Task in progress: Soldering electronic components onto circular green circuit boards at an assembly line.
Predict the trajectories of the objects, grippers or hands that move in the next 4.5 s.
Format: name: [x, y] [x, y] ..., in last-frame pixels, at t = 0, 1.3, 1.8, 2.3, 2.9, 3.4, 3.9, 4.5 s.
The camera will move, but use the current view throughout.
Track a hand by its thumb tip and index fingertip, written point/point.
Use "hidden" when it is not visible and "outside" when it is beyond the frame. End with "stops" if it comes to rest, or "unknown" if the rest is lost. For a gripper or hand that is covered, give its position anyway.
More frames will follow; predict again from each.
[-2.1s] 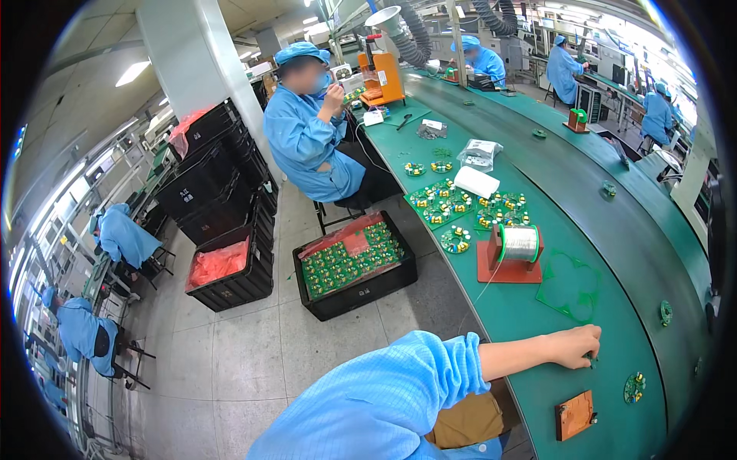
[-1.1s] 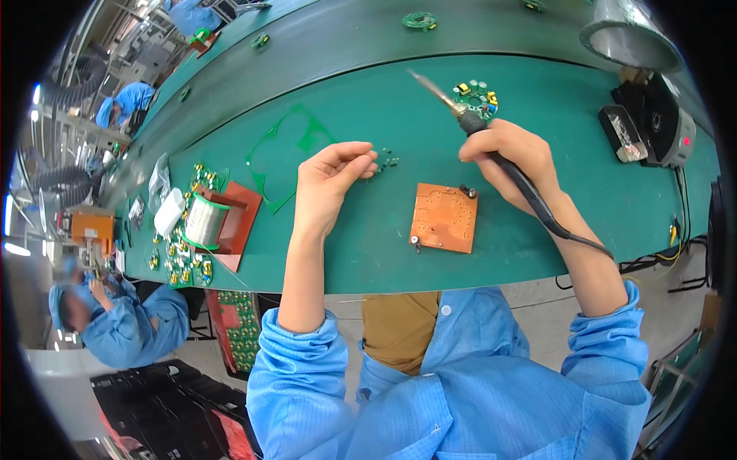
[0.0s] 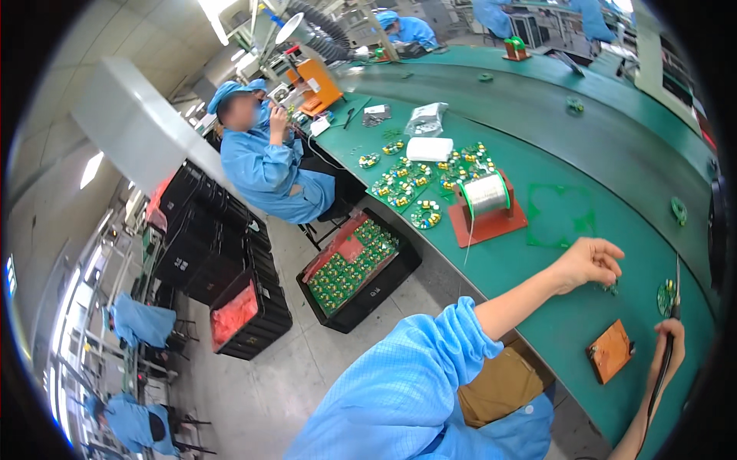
soldering iron with black handle: [671, 333] [670, 343] [674, 346] [681, 336] [675, 324] [671, 327] [679, 328] [668, 349]
round green circuit board: [667, 298] [667, 298] [667, 298] [667, 298] [667, 298] [660, 311] [663, 307] [646, 331]
left hand: [612, 280]/[620, 258] [598, 347]/[604, 344] [605, 355]/[611, 354] [607, 354]/[612, 348] [607, 361]/[610, 357] [584, 364]/[603, 349] stops
right hand: [665, 333]/[663, 330] [668, 316]/[670, 310] [673, 316]/[675, 307] [680, 313]/[682, 304] [667, 314]/[678, 302] [658, 318]/[674, 301] [664, 320]/[680, 303] [646, 346]/[668, 328]

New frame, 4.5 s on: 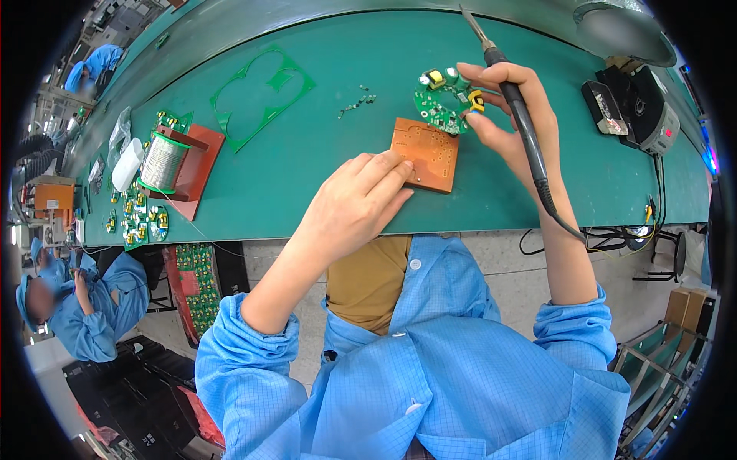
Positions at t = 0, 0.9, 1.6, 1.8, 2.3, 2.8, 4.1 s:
soldering iron with black handle: [511, 94] [493, 116] [480, 135] [476, 140] [478, 141] [474, 136] [458, 141]
round green circuit board: [447, 100] [419, 140] [418, 151] stops
left hand: [403, 195]/[406, 168] [402, 141]/[397, 108] [400, 167]/[401, 127] [398, 162]/[401, 126] [403, 159]/[405, 127] [400, 159]/[403, 127] [396, 166]/[394, 132]
right hand: [470, 114]/[484, 73] [457, 138]/[466, 105] [453, 152]/[456, 126] [452, 155]/[452, 132] [456, 153]/[453, 131] [457, 153]/[453, 130] [438, 166]/[435, 138]

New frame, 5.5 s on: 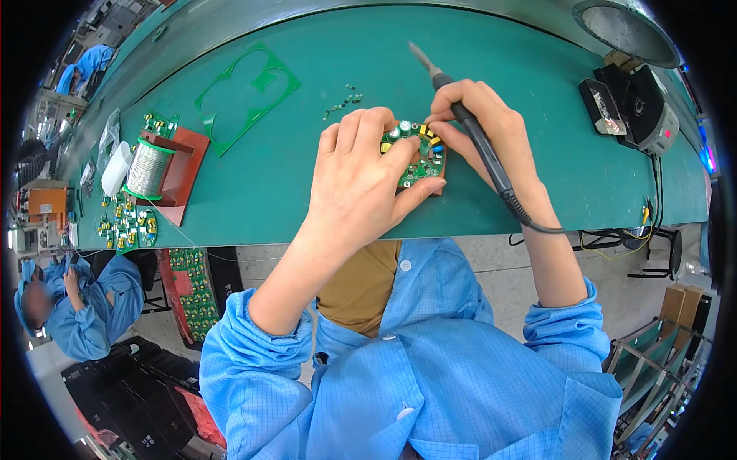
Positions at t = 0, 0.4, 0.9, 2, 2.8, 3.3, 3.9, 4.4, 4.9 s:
soldering iron with black handle: [463, 115] [623, 185] [617, 172] [494, 182] stops
thin silver solder wire: [213, 255] [241, 266] [274, 277] [270, 261] stops
left hand: [427, 183]/[411, 143] [356, 282]/[359, 275] [358, 272]/[359, 267] [389, 201]/[384, 212] [390, 198]/[382, 213] [391, 198]/[381, 216] [391, 199]/[382, 214] [388, 200]/[383, 211] [387, 204]/[383, 215]
right hand: [443, 125]/[444, 105] [606, 159]/[611, 140] [608, 150]/[611, 134] [501, 180]/[492, 166] [496, 178]/[488, 167] stops

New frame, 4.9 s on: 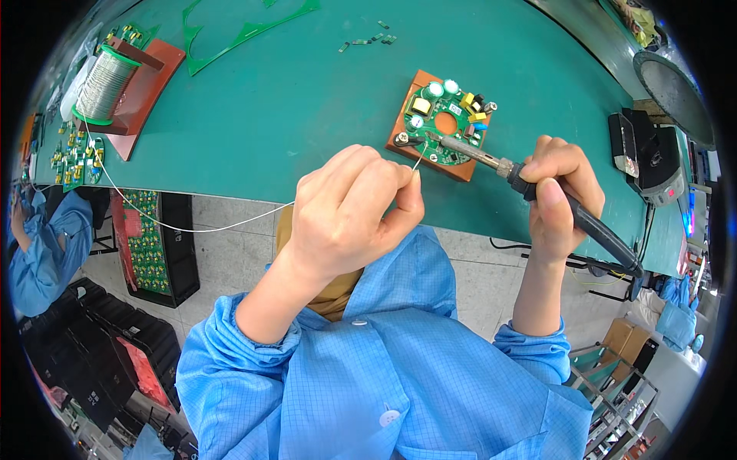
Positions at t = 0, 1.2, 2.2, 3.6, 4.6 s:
soldering iron with black handle: [534, 186] [537, 188] [632, 204] [491, 122] [543, 113]
thin silver solder wire: [230, 227] [229, 228] hidden [164, 214] [164, 214]
left hand: [397, 175]/[394, 188] [391, 175]/[389, 188] [386, 177]/[391, 153] [407, 158]/[415, 136] [406, 160]/[417, 142]
right hand: [542, 186]/[529, 170] [549, 189]/[535, 172] [630, 189]/[638, 175] [462, 131]/[460, 95] [495, 113]/[511, 81]

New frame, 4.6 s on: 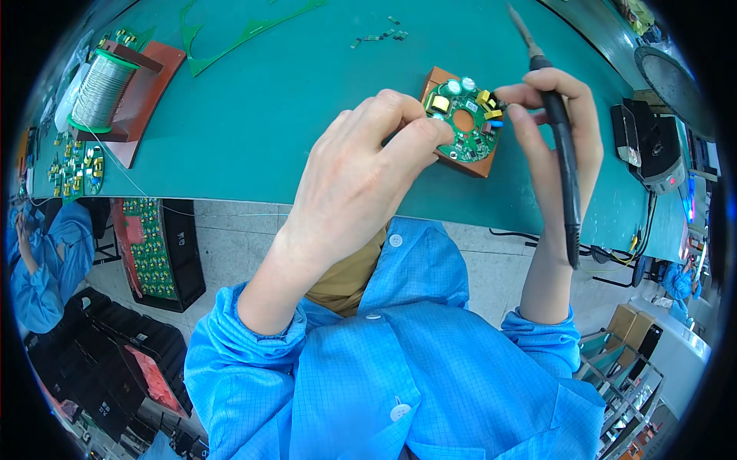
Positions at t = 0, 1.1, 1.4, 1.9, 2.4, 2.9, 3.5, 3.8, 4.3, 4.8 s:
soldering iron with black handle: [554, 109] [537, 131] [537, 127] [550, 127] [610, 156] [608, 157] [612, 159] [605, 156] [608, 161] [589, 155]
round green circuit board: [463, 120] [452, 119] [448, 120] [456, 118] [488, 142] [480, 141] [475, 141] [470, 142] [461, 144] [455, 138]
left hand: [422, 157]/[433, 139] [416, 156]/[422, 99] [410, 155]/[417, 99] [416, 157]/[423, 102] [462, 197]/[454, 102] [457, 193]/[449, 102] [453, 190]/[445, 102] [452, 193]/[440, 100] [435, 172]/[421, 99] [434, 174]/[456, 157]
right hand: [507, 109]/[523, 78] [488, 132]/[519, 111] [487, 130]/[517, 107] [503, 127]/[535, 110] [541, 167]/[603, 154] [535, 169]/[595, 157] [536, 171]/[604, 161] [527, 169]/[588, 157] [525, 181]/[598, 172] [523, 176]/[580, 150]

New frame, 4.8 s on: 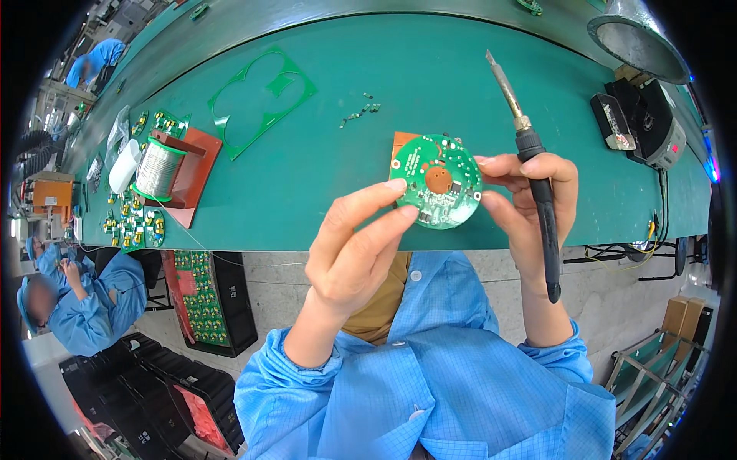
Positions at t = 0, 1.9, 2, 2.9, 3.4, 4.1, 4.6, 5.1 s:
soldering iron with black handle: [534, 163] [560, 203] [561, 203] [612, 85] [526, 17] [522, 26] stops
round green circuit board: [438, 181] outside stops
round green circuit board: hidden outside outside outside [419, 33] stops
left hand: [405, 216]/[405, 202] outside outside [455, 71]/outside [438, 104]/outside [441, 106]/outside stops
right hand: [480, 200]/[522, 162] [544, 204]/[551, 198] [545, 204]/[552, 198] [586, 103]/[597, 97] [484, 51]/[513, 16] [485, 52]/[510, 27] stops

